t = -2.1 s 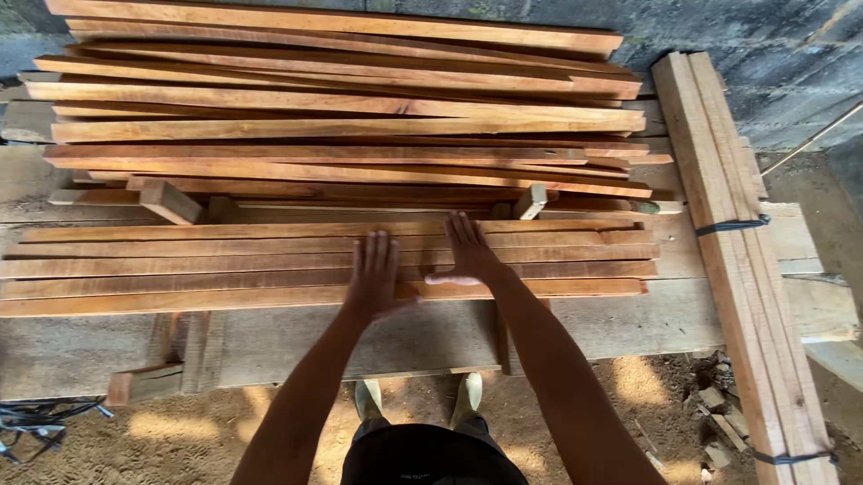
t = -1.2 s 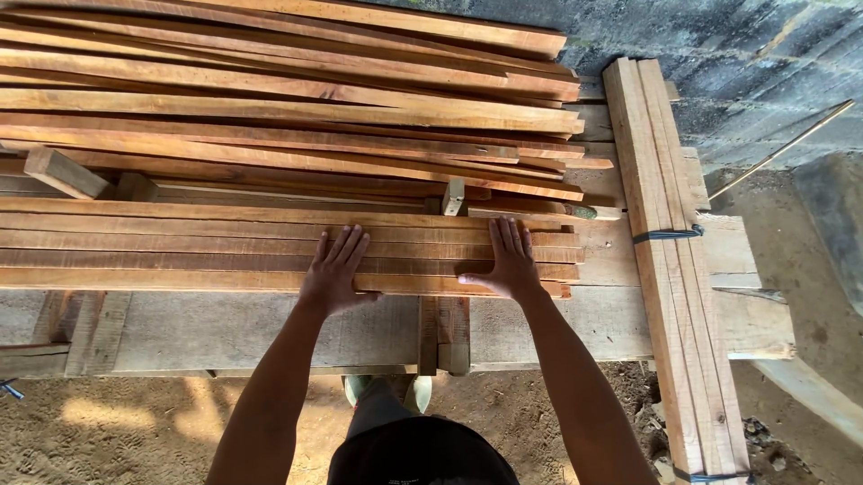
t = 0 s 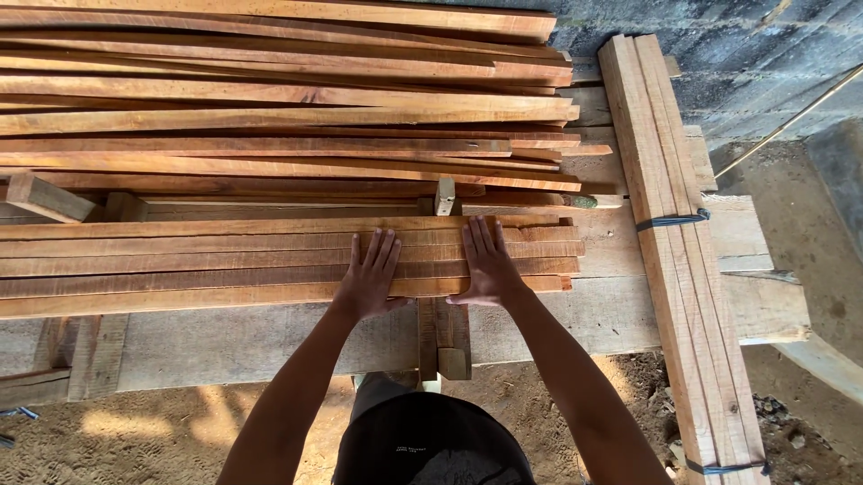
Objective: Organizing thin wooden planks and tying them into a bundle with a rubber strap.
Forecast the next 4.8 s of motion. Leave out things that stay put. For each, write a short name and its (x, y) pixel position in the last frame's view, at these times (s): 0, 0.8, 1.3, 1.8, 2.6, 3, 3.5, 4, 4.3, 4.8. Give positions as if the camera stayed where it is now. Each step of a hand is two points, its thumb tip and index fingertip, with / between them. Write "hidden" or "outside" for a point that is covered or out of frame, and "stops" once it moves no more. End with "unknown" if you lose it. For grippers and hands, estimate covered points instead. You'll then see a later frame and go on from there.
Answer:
row of thin wooden planks: (254, 264) (251, 267) (252, 265) (251, 264) (234, 265) stops
left hand: (405, 302)/(400, 242) (406, 301)/(397, 238) (408, 302)/(399, 239) (406, 302)/(397, 239) (404, 300)/(398, 239) (240, 310)/(219, 240) (243, 309)/(215, 240) (201, 308)/(177, 241) (201, 308)/(179, 243) (201, 312)/(186, 241)
right hand: (452, 301)/(463, 227) (487, 301)/(494, 226) (495, 300)/(511, 228) (481, 298)/(503, 225) (433, 301)/(440, 232) (436, 302)/(444, 230) (304, 308)/(315, 235) stops

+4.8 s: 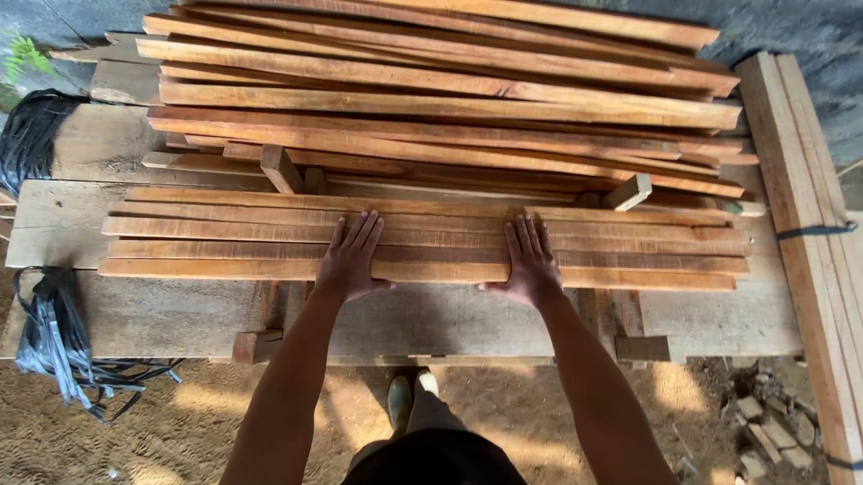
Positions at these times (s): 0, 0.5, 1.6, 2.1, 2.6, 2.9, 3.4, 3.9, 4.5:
left hand: (387, 287)/(382, 220) (384, 288)/(378, 220) (339, 291)/(354, 229) (255, 289)/(245, 227) (258, 289)/(237, 222) (256, 290)/(234, 223) (257, 293)/(226, 221) (255, 291)/(228, 226) (256, 290)/(228, 228)
right hand: (485, 290)/(506, 224) (478, 289)/(501, 221) (394, 293)/(405, 224) (362, 291)/(381, 220) (338, 288)/(346, 221) (335, 288)/(343, 223) (340, 290)/(348, 226) stops

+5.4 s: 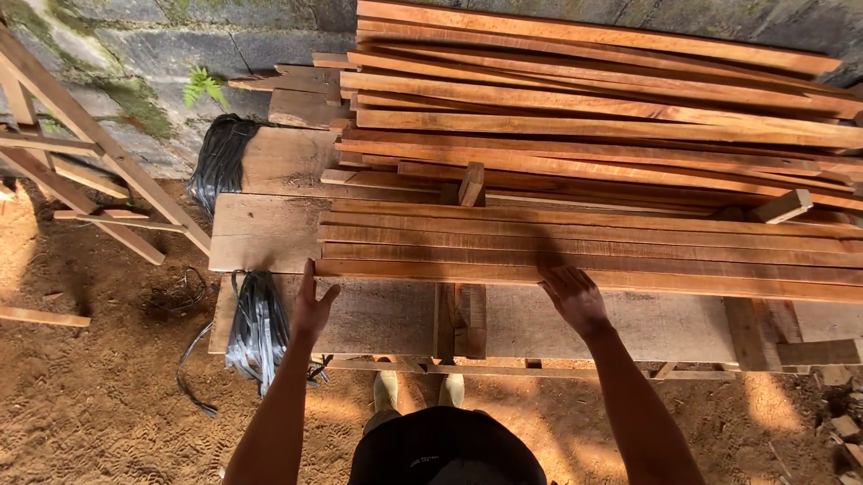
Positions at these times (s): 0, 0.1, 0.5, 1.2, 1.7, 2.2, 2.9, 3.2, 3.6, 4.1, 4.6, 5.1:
left hand: (340, 285)/(308, 256) (343, 286)/(311, 255) (354, 287)/(324, 255) (343, 275)/(325, 257) (342, 275)/(321, 258) (339, 278)/(321, 261) (336, 272)/(322, 257) (342, 272)/(328, 258) (339, 273)/(325, 257) (339, 276)/(328, 256) (326, 262)/(326, 245) (325, 263)/(322, 243)
right hand: (541, 281)/(540, 272) (547, 281)/(543, 274) (554, 281)/(552, 272) (544, 279)/(544, 276) (545, 282)/(544, 278) (546, 281)/(547, 280) (543, 279)/(543, 277) (548, 278)/(549, 276) (546, 278)/(545, 277) (545, 279)/(546, 278) (539, 268)/(544, 256) (551, 265)/(544, 251)

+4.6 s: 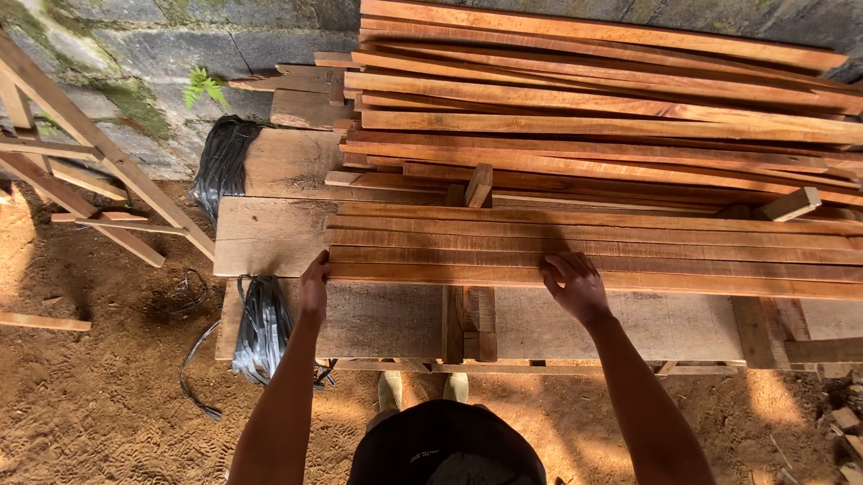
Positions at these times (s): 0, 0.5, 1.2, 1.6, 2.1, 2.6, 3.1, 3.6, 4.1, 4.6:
left hand: (326, 269)/(325, 251) (326, 270)/(321, 249) (320, 264)/(321, 247) (319, 271)/(326, 250) (319, 270)/(325, 256) (326, 265)/(321, 247) (325, 256)/(321, 247) (328, 258)/(324, 247) (325, 253)/(323, 232) (317, 256)/(321, 232)
right hand: (541, 271)/(546, 260) (553, 269)/(545, 255) (551, 272)/(545, 255) (551, 269)/(544, 256) (546, 267)/(540, 254) (550, 270)/(541, 252) (546, 268)/(546, 262) (544, 267)/(546, 263) (536, 259)/(535, 241) (521, 254)/(518, 235)

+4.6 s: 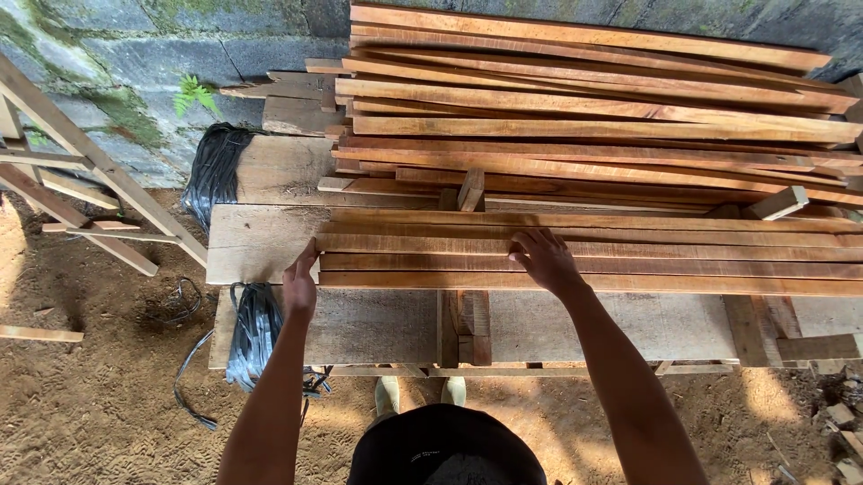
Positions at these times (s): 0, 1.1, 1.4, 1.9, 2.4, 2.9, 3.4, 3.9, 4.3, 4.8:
left hand: (310, 262)/(314, 238) (316, 255)/(317, 237) (313, 244)/(314, 227) (312, 240)/(315, 223) (318, 237)/(322, 225) (331, 233)/(333, 239) (330, 230)/(331, 234) (317, 233)/(327, 224) (319, 233)/(329, 225) (325, 233)/(331, 230)
right hand: (515, 257)/(512, 239) (518, 256)/(515, 240) (517, 249)/(518, 225) (523, 242)/(520, 222) (524, 241)/(521, 221) (525, 244)/(522, 222) (524, 240)/(521, 222) (529, 241)/(527, 229) stops

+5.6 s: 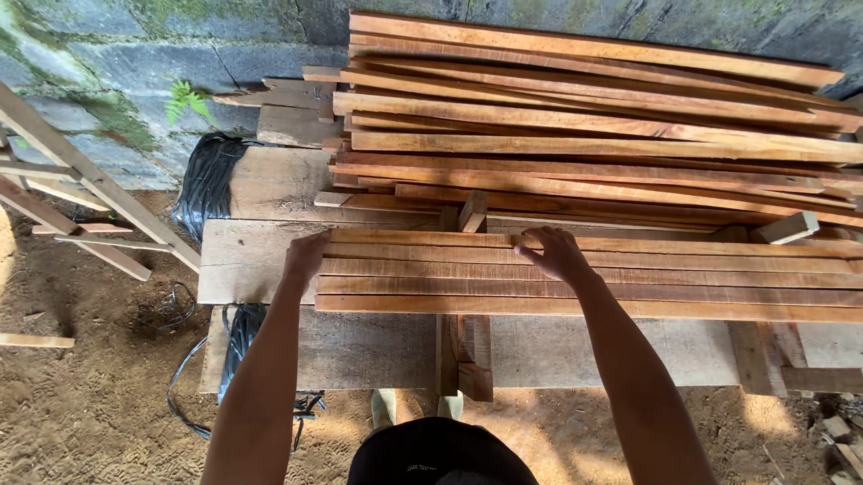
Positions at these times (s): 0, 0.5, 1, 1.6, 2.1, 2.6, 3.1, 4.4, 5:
left hand: (333, 237)/(330, 237) (326, 233)/(335, 247) (314, 232)/(326, 226) (319, 267)/(322, 256) (331, 265)/(325, 266) (324, 265)/(321, 266) (326, 265)/(321, 250) (459, 323)/(451, 260) (459, 319)/(453, 253)
right hand: (520, 250)/(523, 232) (520, 243)/(521, 235) (519, 244)/(523, 226) (496, 323)/(510, 263) (494, 316)/(505, 264) (495, 316)/(504, 266) (497, 318)/(506, 264) stops

